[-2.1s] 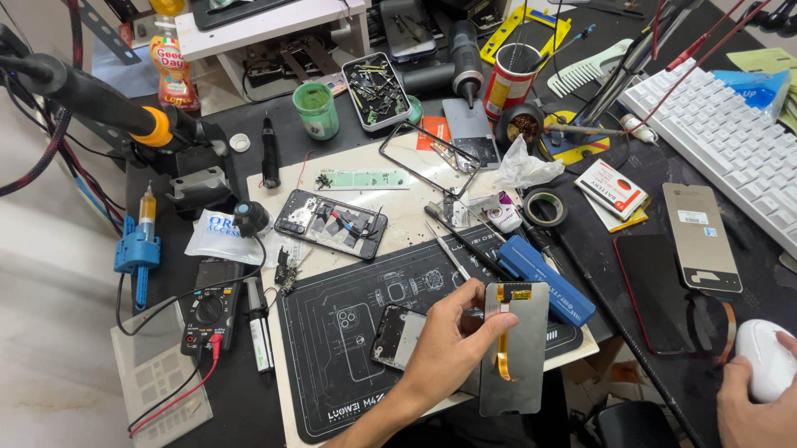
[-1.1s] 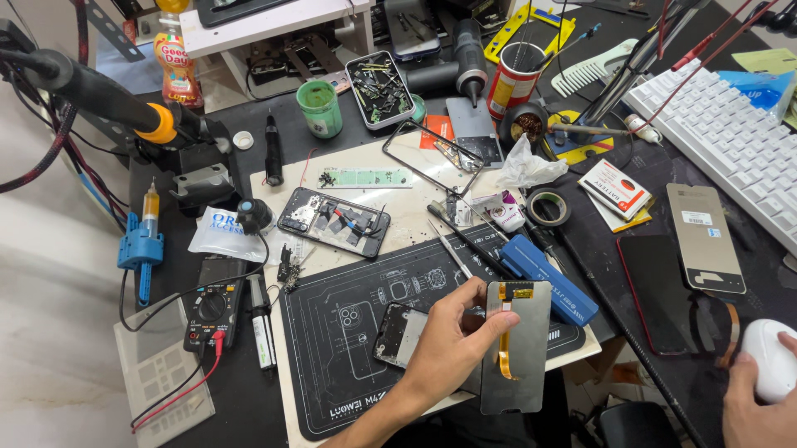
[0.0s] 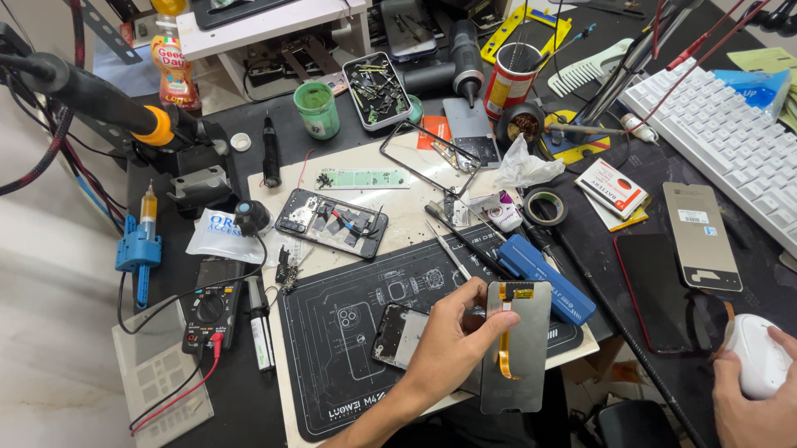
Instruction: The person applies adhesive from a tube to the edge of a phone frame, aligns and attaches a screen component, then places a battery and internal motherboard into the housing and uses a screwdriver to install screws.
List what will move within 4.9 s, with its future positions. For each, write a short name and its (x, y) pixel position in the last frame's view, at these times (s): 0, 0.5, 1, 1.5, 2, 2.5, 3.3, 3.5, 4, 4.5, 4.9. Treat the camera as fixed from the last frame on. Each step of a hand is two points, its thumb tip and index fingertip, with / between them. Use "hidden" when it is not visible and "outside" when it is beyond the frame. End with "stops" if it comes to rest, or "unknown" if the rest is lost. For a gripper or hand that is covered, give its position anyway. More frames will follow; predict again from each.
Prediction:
white round speaker with brown strap: (757, 356) (752, 352) (750, 351) (750, 358) (745, 358) (735, 359) (734, 361) (737, 362) (742, 360) (737, 361) (732, 357)
right hand: (725, 359)/(765, 347) (717, 357)/(765, 350) (715, 356)/(767, 349) (712, 361)/(761, 350) (699, 352)/(744, 337) (700, 351)/(743, 336) (690, 346)/(725, 333) (682, 346)/(715, 332) (691, 347)/(722, 335) (681, 345)/(708, 332) (679, 342)/(702, 328)

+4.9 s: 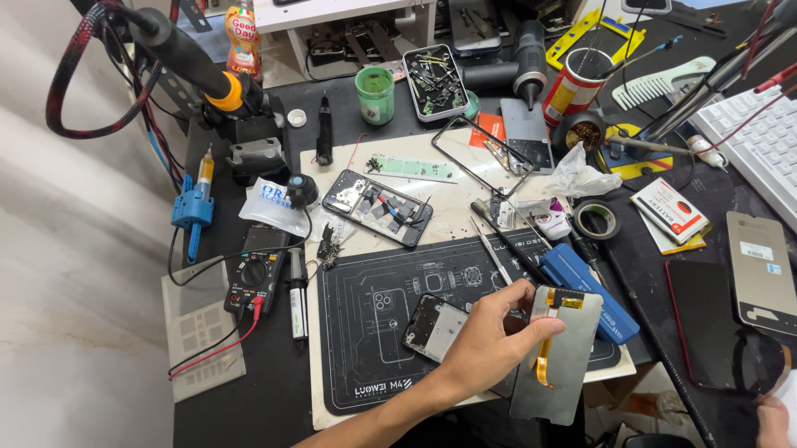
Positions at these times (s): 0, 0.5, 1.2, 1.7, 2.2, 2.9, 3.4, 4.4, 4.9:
phone display panel with orange flex cable: (557, 355) (555, 355) (554, 354) (552, 349) (557, 338) (531, 310) (534, 318) stops
white round speaker with brown strap: (788, 402) (786, 398) (787, 397) (795, 405) outside stops
left hand: (560, 323)/(550, 320) (560, 323)/(552, 320) (556, 322)/(548, 318) (553, 317)/(552, 308) (549, 302)/(553, 296) (531, 284)/(527, 282) (530, 288)/(528, 286) (524, 285)/(521, 285) (520, 283)/(518, 284)
right hand: (728, 377)/(756, 367) (716, 376)/(741, 366) (717, 378)/(736, 367) (744, 385)/(763, 376) (673, 301)/(669, 277) (578, 266)/(573, 268) (571, 271)/(574, 269) (567, 256)/(557, 266) (558, 267)/(554, 263)

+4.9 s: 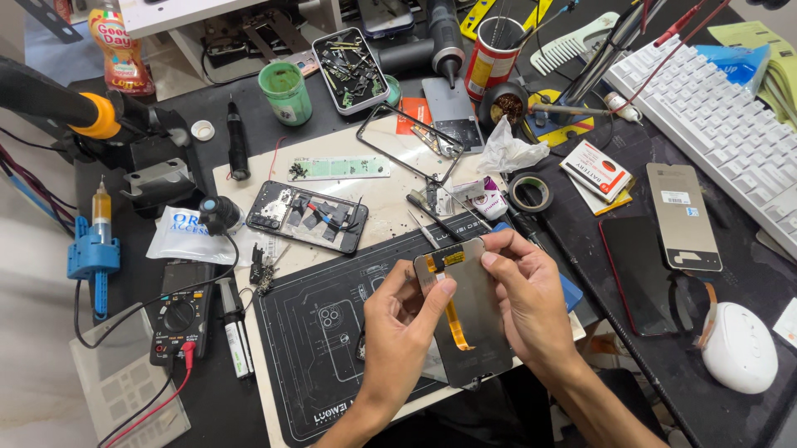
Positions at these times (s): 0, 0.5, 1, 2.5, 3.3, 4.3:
phone display panel with orange flex cable: (464, 312) (464, 313) (463, 313) (440, 315) (456, 326) (468, 288)
left hand: (450, 283)/(449, 282) (449, 283)/(449, 279) (449, 284)/(449, 281) (424, 276)/(430, 269) (443, 285)/(445, 284) (453, 303)/(462, 290)
right hand: (488, 255)/(483, 251) (488, 247)/(481, 256) (485, 254)/(486, 250) (495, 238)/(482, 209) (471, 273)/(469, 241) (487, 237)/(469, 231)

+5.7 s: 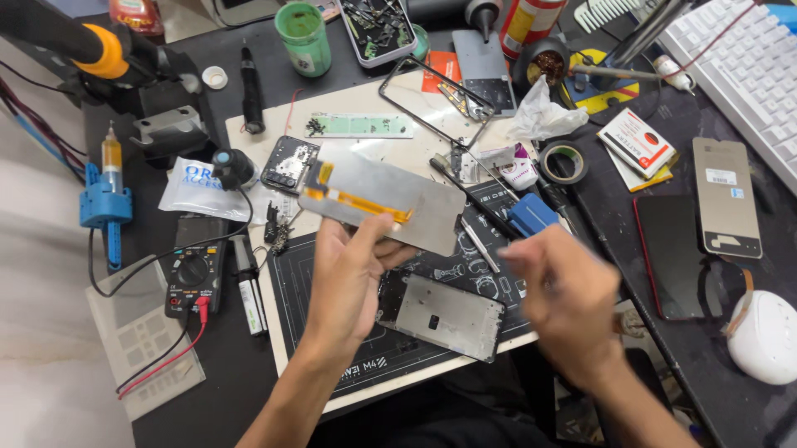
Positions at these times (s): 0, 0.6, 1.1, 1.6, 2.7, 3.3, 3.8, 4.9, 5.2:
phone display panel with orange flex cable: (382, 202) (365, 209) (380, 219) (403, 225) (401, 226) (412, 236) (425, 246) (443, 253) (442, 252)
left hand: (382, 216)/(385, 200) (363, 221)/(388, 208) (381, 237)/(398, 224) (403, 243)/(418, 237) (405, 252)/(415, 256) (416, 255)/(415, 267) (421, 274)/(429, 275) (444, 284)/(455, 285) (445, 283)/(455, 288)
right hand: (513, 245)/(511, 230) (461, 264)/(466, 197) (493, 230)/(478, 228) (482, 251)/(477, 260) (503, 240)/(483, 235) (484, 235)/(472, 242) (523, 225)/(519, 219) (510, 246)/(514, 254) (510, 247)/(513, 253)

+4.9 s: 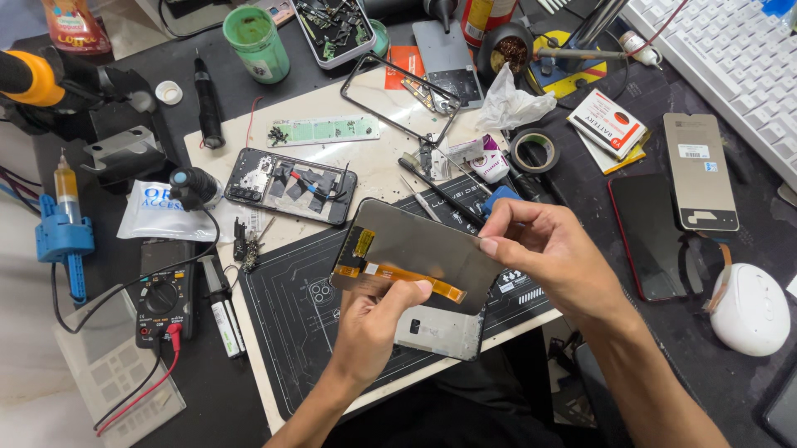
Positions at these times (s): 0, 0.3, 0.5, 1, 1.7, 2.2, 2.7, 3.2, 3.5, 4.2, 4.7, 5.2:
phone display panel with orange flex cable: (417, 255) (416, 254) (415, 252) (455, 283) (458, 291) (467, 313) (467, 319) (459, 299) (556, 139) (596, 139) (584, 142) (577, 140)
phone midframe with silver plate: (430, 326) (430, 326) (430, 326) (430, 326) (430, 326) (430, 326) (430, 326) (430, 326) (430, 326) (430, 326) (428, 360) (404, 379)
left hand: (420, 286)/(432, 286) (421, 286)/(433, 289) (419, 284)/(433, 288) (451, 306)/(448, 310) (455, 313)/(462, 304) (460, 331)/(438, 351) (458, 334)/(437, 347) (440, 287)/(437, 284) (364, 246)/(354, 239) (363, 361)/(377, 265) (367, 356)/(382, 277) (374, 347)/(366, 238)
right hand: (484, 243)/(489, 250) (484, 244)/(488, 250) (482, 242)/(496, 252) (506, 206)/(500, 214) (481, 247)/(470, 239) (492, 243)/(493, 251) (489, 242)/(496, 251) (493, 226)/(476, 216) (585, 184)/(556, 154) (635, 152)/(565, 139) (668, 139)/(555, 136) (656, 131)/(547, 134)

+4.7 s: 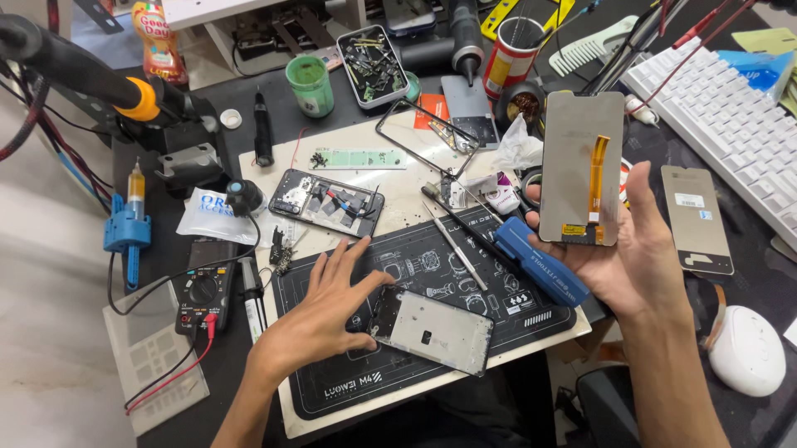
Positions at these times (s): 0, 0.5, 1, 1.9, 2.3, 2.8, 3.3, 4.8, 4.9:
phone display panel with orange flex cable: (582, 168) (576, 167) (559, 175) (533, 178) (479, 218) (439, 237) (433, 239) (421, 236) (421, 236)
phone midframe with silver plate: (431, 330) (408, 285) (424, 261) (374, 218) (378, 219) (383, 220) (384, 216) (402, 231) (402, 230)
left hand: (374, 353)/(395, 280) (383, 332)/(385, 234) (425, 300)/(406, 239) (368, 242)/(326, 158) (387, 262)/(337, 168) (407, 275)/(359, 178) (420, 282)/(377, 182) (427, 289)/(394, 187) (427, 289)/(394, 189)
right hand: (651, 167)/(557, 163) (644, 162)/(550, 161) (608, 187)/(541, 172) (559, 205)/(520, 172) (477, 300)/(501, 210) (447, 314)/(458, 229) (445, 313)/(458, 229) (441, 314)/(440, 248) (439, 313)/(438, 247)

